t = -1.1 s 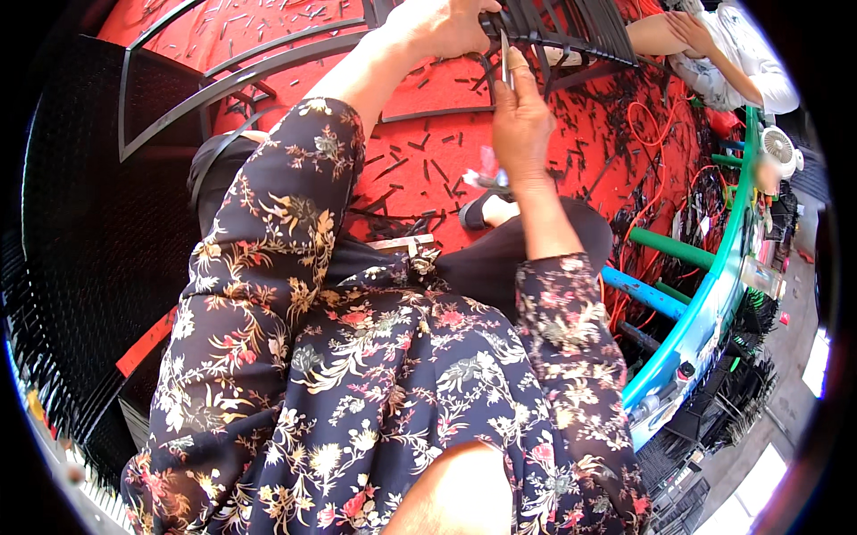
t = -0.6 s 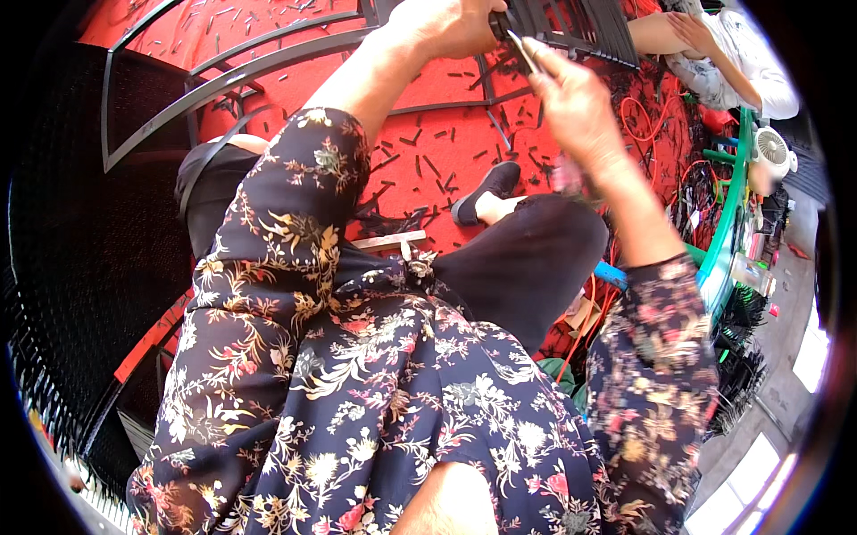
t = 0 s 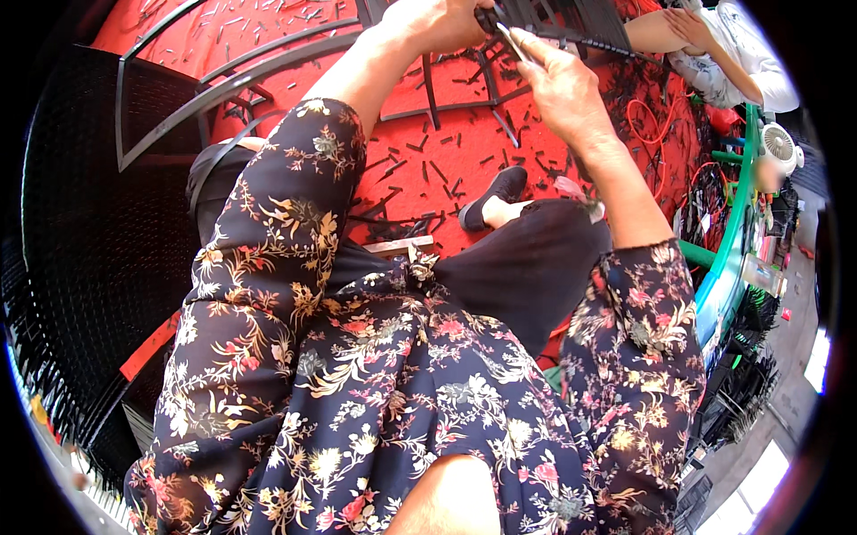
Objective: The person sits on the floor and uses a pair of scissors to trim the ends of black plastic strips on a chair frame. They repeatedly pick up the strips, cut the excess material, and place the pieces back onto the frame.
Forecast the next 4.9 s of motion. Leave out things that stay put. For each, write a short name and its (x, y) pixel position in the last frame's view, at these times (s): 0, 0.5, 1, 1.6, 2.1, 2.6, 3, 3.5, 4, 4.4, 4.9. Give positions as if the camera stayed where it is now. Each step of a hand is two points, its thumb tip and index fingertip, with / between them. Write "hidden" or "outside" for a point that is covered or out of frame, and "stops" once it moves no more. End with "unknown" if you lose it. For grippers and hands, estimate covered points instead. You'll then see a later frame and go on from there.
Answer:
metal blade tool with pink ribbon: (524, 56) (513, 56) (509, 48) (514, 76) (512, 61) (522, 55) (549, 45) (543, 53) (549, 51) (514, 49) (528, 42)
left hand: (490, 33)/(487, 22) (481, 25)/(490, 9) (492, 23)/(500, 6) (460, 27)/outside (460, 27)/outside (473, 24)/outside (488, 25)/outside (499, 27)/(498, 2) (508, 27)/(489, 15) (491, 15)/(480, 7) (484, 15)/(470, 7)
right hand: (519, 63)/(515, 32) (505, 65)/(518, 43) (499, 49)/(489, 50) (513, 52)/(494, 45) (510, 74)/(513, 47) (525, 64)/(520, 32) (553, 52)/(532, 24) (546, 62)/(536, 31) (555, 58)/(540, 28) (515, 57)/(520, 28) (520, 46)/(520, 19)

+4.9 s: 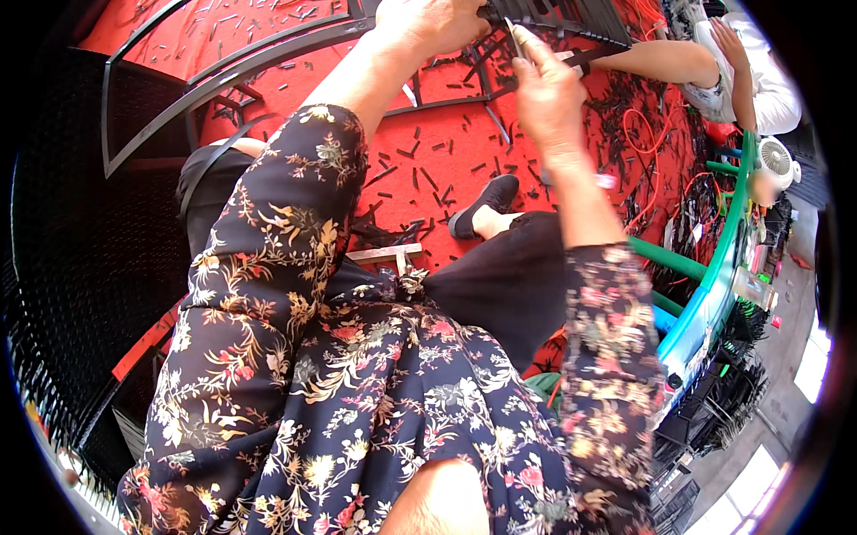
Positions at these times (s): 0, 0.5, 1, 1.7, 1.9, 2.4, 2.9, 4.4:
metal blade tool with pink ribbon: (521, 51) (518, 37) (525, 40) (511, 26) (497, 27) (493, 25) (469, 76) (468, 62)
left hand: (477, 23)/(464, 14) (473, 18)/(459, 10) (474, 17)/(462, 7) (468, 11)/outside (467, 8)/outside (453, 9)/outside (453, 9)/outside (450, 20)/outside
right hand: (513, 55)/(513, 27) (518, 45)/(510, 17) (519, 45)/(532, 40) (509, 35)/(521, 44) (494, 31)/(483, 43) (489, 31)/(494, 39) (490, 30)/(464, 28) (502, 16)/(475, 28)

